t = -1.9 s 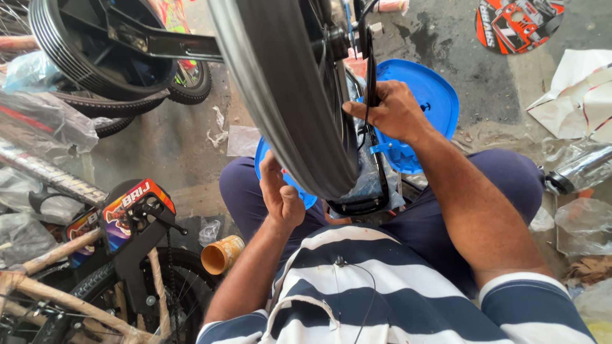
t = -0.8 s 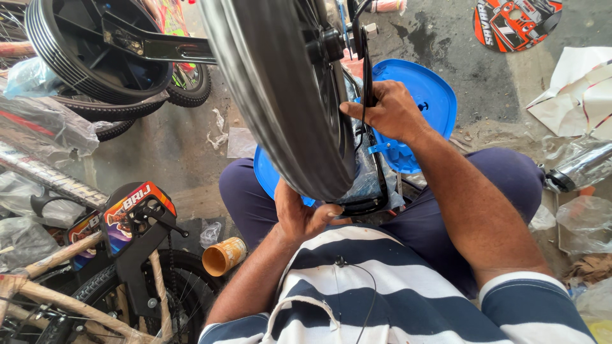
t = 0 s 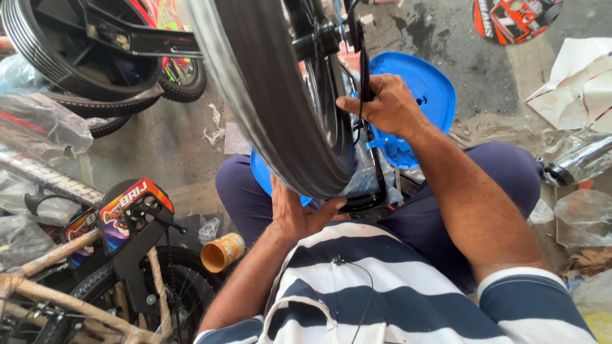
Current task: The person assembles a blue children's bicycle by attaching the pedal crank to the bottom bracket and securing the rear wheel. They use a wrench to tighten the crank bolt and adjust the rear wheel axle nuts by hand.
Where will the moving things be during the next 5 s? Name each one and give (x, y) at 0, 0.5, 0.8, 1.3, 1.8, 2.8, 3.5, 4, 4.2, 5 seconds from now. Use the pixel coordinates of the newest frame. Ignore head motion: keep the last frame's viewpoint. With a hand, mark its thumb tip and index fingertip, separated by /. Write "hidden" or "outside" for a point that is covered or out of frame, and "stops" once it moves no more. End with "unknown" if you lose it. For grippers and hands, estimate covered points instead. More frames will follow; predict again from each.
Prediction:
black knobby bicycle rear wheel: (275, 78) (275, 80) (286, 84) (269, 94) (289, 82) (342, 75) (338, 65) (336, 57) (337, 54) (328, 59)
small round metal spoke wrench: hidden hidden hidden hidden hidden hidden (338, 113) (341, 114) (331, 115) (304, 144)
left hand: (341, 199)/(313, 168) (348, 187)/(333, 171) (301, 161)/(305, 149) (305, 129)/(305, 129) (334, 103)/(331, 106) (315, 116)/(322, 113) (307, 109)/(316, 110) (308, 106)/(317, 106) (310, 107)/(318, 111) (288, 146)/(310, 118)
right hand: (340, 104)/(364, 109) (339, 105)/(364, 109) (362, 116)/(379, 99) (545, 212)/(550, 218) (473, 226)/(484, 226) outside (335, 112)/(341, 94) (335, 114)/(343, 91) (336, 112)/(346, 91) (329, 201)/(322, 167)

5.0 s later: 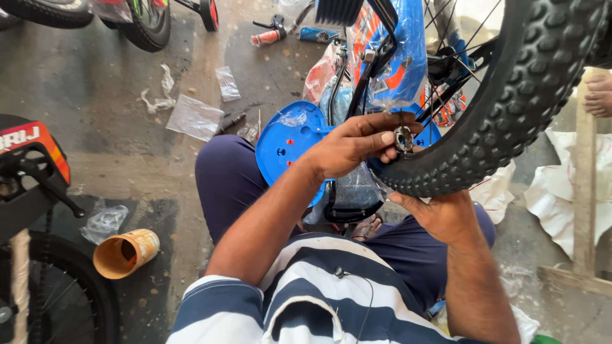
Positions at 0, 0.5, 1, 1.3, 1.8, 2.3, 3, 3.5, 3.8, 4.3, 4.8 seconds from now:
black knobby bicycle rear wheel: (488, 86) (490, 101) (493, 104) (485, 98) (478, 96) (480, 100) (484, 105) (478, 100) (477, 102) (476, 106) (478, 121)
small round metal spoke wrench: (404, 140) (402, 141) (406, 139) (400, 141) (422, 124) (403, 129) (399, 137) (397, 127) (397, 128) (394, 131) hidden
left hand: (396, 136)/(413, 120) (422, 141)/(402, 131) (417, 150)/(402, 128) (395, 196)/(388, 151) (406, 198)/(399, 157) (403, 195)/(396, 159) (381, 135)/(381, 124) (397, 194)/(387, 153) (398, 195)/(387, 153) (397, 195)/(387, 155) (412, 211)/(407, 164)
right hand: (390, 198)/(403, 166) (388, 208)/(402, 183) (424, 168)/(424, 140) (409, 152)/(405, 126) (430, 133)/(433, 113) (411, 126)/(411, 114) (406, 133)/(401, 119) (406, 133)/(409, 112) (405, 139)/(410, 119) (403, 139)/(407, 118) (428, 135)/(427, 121)

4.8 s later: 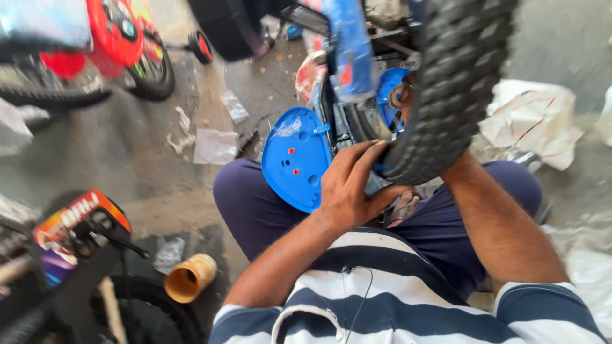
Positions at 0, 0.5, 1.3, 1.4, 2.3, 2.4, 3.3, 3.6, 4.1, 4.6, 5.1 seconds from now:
black knobby bicycle rear wheel: (440, 76) (377, 67) (390, 65) (397, 60) (363, 63) (381, 59) (336, 75) (339, 72) (348, 68) (348, 67) (357, 63)
left hand: (406, 189)/(380, 145) (414, 203)/(364, 129) (386, 144)/(344, 87) (384, 122)/(340, 65) (343, 163)/(316, 118) (357, 154)/(328, 101) (336, 176)/(319, 139) (344, 181)/(327, 143) (360, 191)/(341, 150) (367, 192)/(346, 150) (388, 203)/(359, 148)
right hand: (406, 106)/(400, 92) (441, 54)/(402, 75) (437, 62)/(394, 83) (434, 59)/(392, 78) (349, 68)/(358, 54) (348, 70)/(356, 57) (348, 75)/(359, 60) (345, 78)/(357, 56) (344, 76)/(355, 54) stops

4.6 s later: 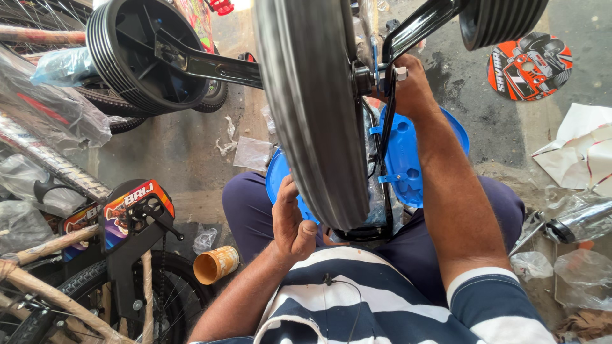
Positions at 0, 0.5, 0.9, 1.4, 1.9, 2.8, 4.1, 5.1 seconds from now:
black knobby bicycle rear wheel: (314, 100) (313, 99) (313, 99) (307, 103) (297, 104) stops
small round metal spoke wrench: hidden hidden hidden (410, 93) (369, 136) (342, 150) (364, 137) (342, 155)
left hand: (314, 226)/(311, 179) (325, 241)/(315, 181) (347, 238)/(317, 168) (358, 225)/(333, 184) (323, 155)/(323, 138) (336, 139)/(336, 121) (341, 152)/(347, 132) (333, 162)/(347, 139)
right hand: (369, 89)/(385, 62) (370, 88)/(385, 61) (362, 88)/(375, 64) (408, 89)/(404, 75) (371, 129)/(366, 119) (340, 148)/(343, 133) (366, 138)/(363, 129) (360, 203)/(354, 161)

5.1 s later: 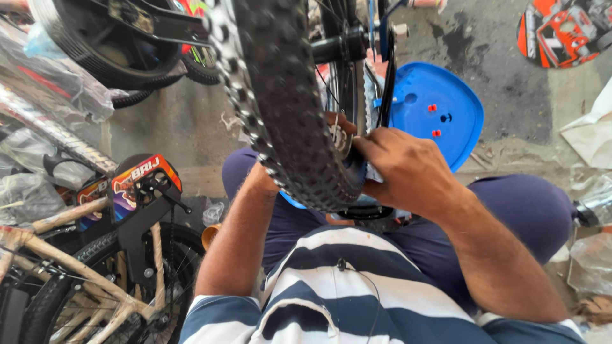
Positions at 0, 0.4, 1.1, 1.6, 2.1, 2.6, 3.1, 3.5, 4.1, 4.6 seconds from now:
black knobby bicycle rear wheel: (289, 88) (286, 87) (290, 86) (287, 83) (288, 83) (284, 81) (280, 80) (276, 80) (275, 81) (297, 62)
small round metal spoke wrench: (338, 139) (333, 133) (335, 133) (336, 122) (336, 113) (334, 120) (331, 125) (330, 124) (329, 121) (342, 111)
left hand: (328, 147)/(344, 121) (305, 139)/(328, 115) (315, 152)/(322, 126) (323, 142)/(323, 128) (339, 125)/(341, 108) (337, 127)/(339, 110) (340, 130)/(341, 112) (343, 134)/(343, 117) (339, 137)/(342, 120) (335, 135)/(333, 119)
right hand: (359, 189)/(353, 144) (346, 210)/(356, 162) (357, 190)/(359, 147) (348, 198)/(356, 151) (347, 202)/(360, 153) (343, 205)/(358, 155) (339, 211)/(355, 157) (337, 213)/(356, 158) (334, 213)/(354, 160) (352, 123)/(349, 100)

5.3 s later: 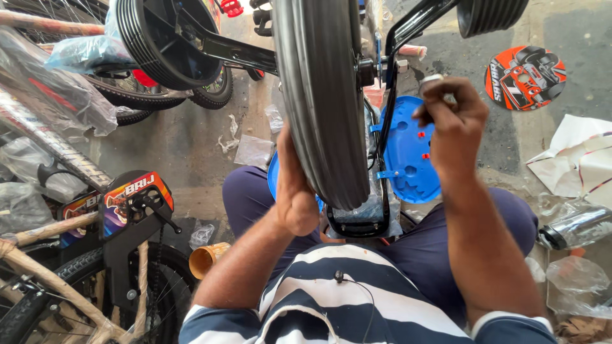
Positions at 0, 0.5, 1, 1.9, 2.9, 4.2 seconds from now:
black knobby bicycle rear wheel: (321, 91) (319, 101) (310, 103) (313, 102) (320, 104) (319, 105)
left hand: (300, 204)/(299, 122) (303, 186)/(300, 156) (241, 105)/(248, 42) (248, 132)/(258, 86) (305, 207)/(305, 165) (337, 242)/(314, 174)
right hand: (421, 94)/(428, 90) (362, 97)/(379, 68) (363, 90)/(378, 67) (363, 90)/(378, 69) (362, 90)/(374, 72) (375, 81)/(379, 70)

